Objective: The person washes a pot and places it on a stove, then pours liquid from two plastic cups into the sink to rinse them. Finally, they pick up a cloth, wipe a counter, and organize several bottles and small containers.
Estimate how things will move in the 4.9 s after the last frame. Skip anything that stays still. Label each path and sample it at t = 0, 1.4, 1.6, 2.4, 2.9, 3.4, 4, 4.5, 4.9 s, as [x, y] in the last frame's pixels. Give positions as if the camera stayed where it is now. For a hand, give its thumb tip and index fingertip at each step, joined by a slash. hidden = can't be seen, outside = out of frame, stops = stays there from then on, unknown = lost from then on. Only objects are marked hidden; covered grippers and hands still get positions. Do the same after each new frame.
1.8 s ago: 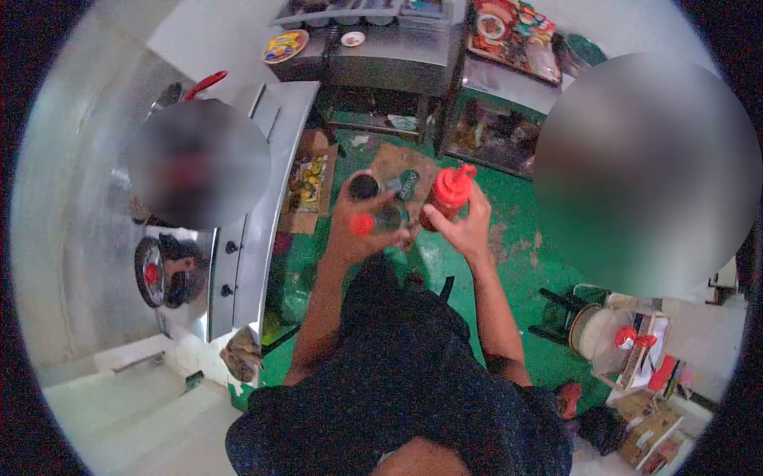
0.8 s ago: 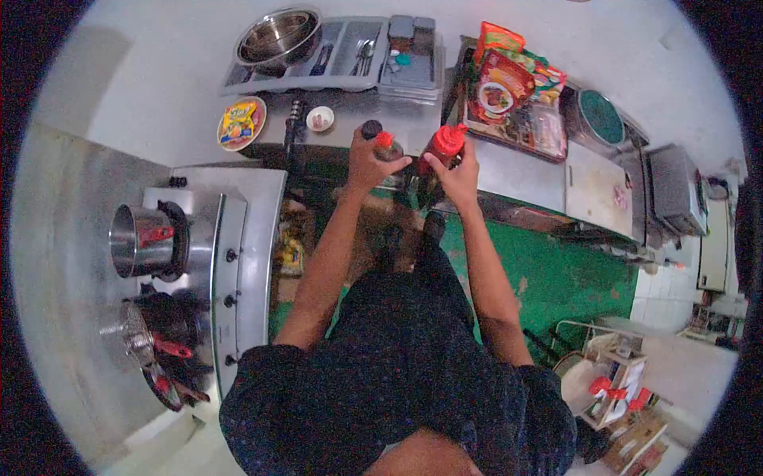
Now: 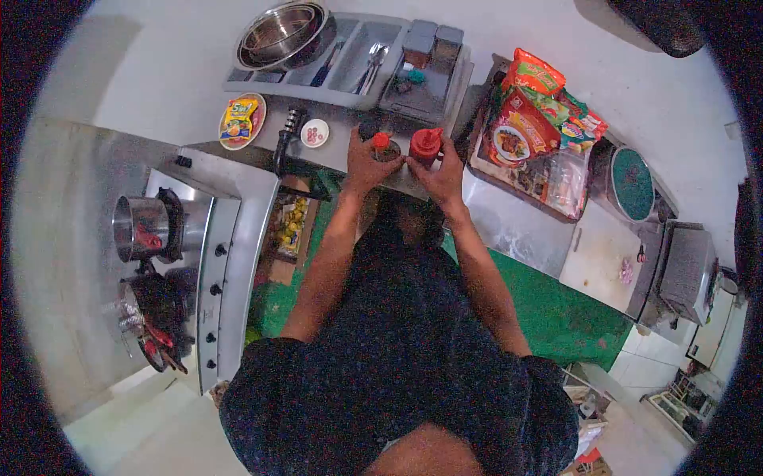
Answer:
red squeeze sauce bottle: [424, 148] [463, 69] [453, 61] [438, 62] [442, 55] stops
clear bottle with red cap: [384, 148] [387, 149] [387, 151] [390, 147] [392, 139] [435, 88] [437, 77] stops
black-capped spice jar: [368, 131] [376, 131] [377, 131] [381, 128] [383, 126] [380, 102] [362, 94] [417, 80] [412, 85]
left hand: [402, 162]/[389, 136] [395, 167]/[388, 134] [394, 167]/[388, 135] [391, 167]/[384, 135] [400, 163]/[398, 132] [398, 133]/[401, 102] [371, 104]/[349, 66] [417, 91]/[413, 61] [402, 96]/[394, 67]
right hand: [409, 161]/[435, 135] [442, 71]/[470, 59] [435, 61]/[460, 48] [425, 63]/[451, 43] [386, 148]/[396, 123] [426, 92]/[444, 80] [432, 80]/[448, 68] [433, 86]/[448, 69] [434, 89]/[448, 71]

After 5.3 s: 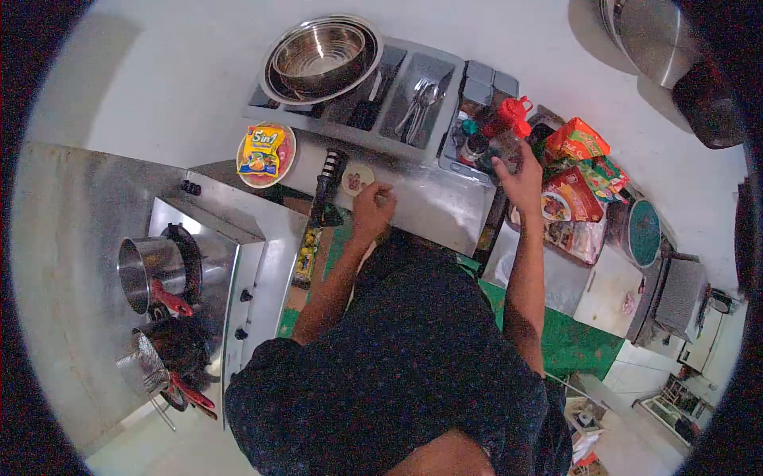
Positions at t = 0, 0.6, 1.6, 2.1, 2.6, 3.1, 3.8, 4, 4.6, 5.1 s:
tiny silver-topped container: [462, 117] [462, 117] [462, 117] [462, 117] [462, 117] [462, 117] [462, 117] [462, 117] [462, 170] [460, 223]
left hand: [392, 196]/[386, 187] [372, 197]/[351, 170] [443, 141]/[443, 123] [455, 137]/[462, 128] [464, 121]/[467, 108] [458, 123]/[462, 113] [451, 151]/[449, 138] [459, 124]/[462, 114] [462, 109]/[454, 100] [478, 229]/[477, 218]
right hand: [499, 159]/[514, 138] [508, 211]/[520, 200] [460, 201]/[463, 193] [489, 219]/[491, 214] [484, 220]/[487, 214] [491, 228]/[494, 222] [494, 208]/[486, 199] [497, 226]/[490, 219] [514, 245]/[507, 238] [488, 219]/[479, 215]

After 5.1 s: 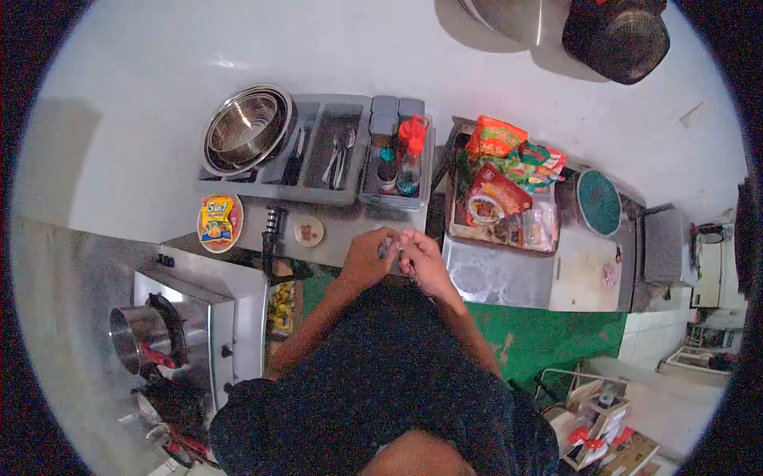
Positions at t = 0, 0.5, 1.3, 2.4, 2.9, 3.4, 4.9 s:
black-capped spice jar: [386, 175] [386, 175] [386, 175] [387, 150] [386, 143] stops
small white patterned dish: [309, 231] [309, 231] [309, 231] [309, 231] [309, 231] [311, 224] [378, 173]
small teal-capped jar: [387, 155] [387, 155] [368, 231] [372, 246] stops
tiny silver-topped container: [387, 248] [429, 263] [451, 267] [472, 272] [467, 265] [460, 263] [466, 270]
left hand: [397, 249]/[394, 239] [375, 153]/[369, 146] [368, 229]/[360, 223] [391, 165]/[374, 153] [386, 157]/[370, 153] [320, 224]/[318, 229] [365, 169]/[356, 164]
right hand: [403, 237]/[395, 236] [438, 255]/[428, 255] [458, 256]/[449, 259] [478, 263]/[470, 263] [474, 256]/[467, 256] [466, 254]/[460, 254] [471, 261]/[466, 261]

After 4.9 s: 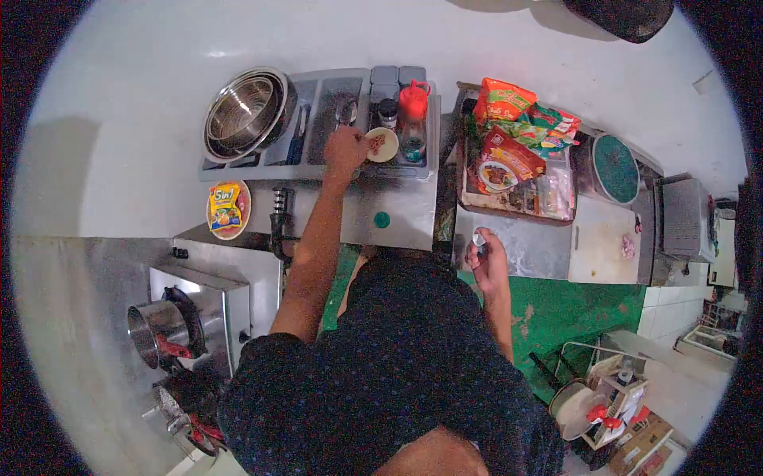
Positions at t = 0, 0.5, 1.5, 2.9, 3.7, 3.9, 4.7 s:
tiny silver-topped container: [479, 240] [476, 239] hidden [431, 211] [408, 199] [414, 191] hidden
left hand: [368, 141]/[359, 138] [388, 144]/[366, 134] [379, 136]/[375, 135] [397, 167]/[396, 157] [373, 166]/[366, 154] [373, 165]/[368, 152] [374, 231]/[375, 214]
right hand: [485, 231]/[479, 231] [482, 230]/[476, 231] [410, 148]/[425, 130] [412, 213]/[416, 210] [402, 189]/[400, 176] [400, 189]/[405, 174] [355, 137]/[358, 115]

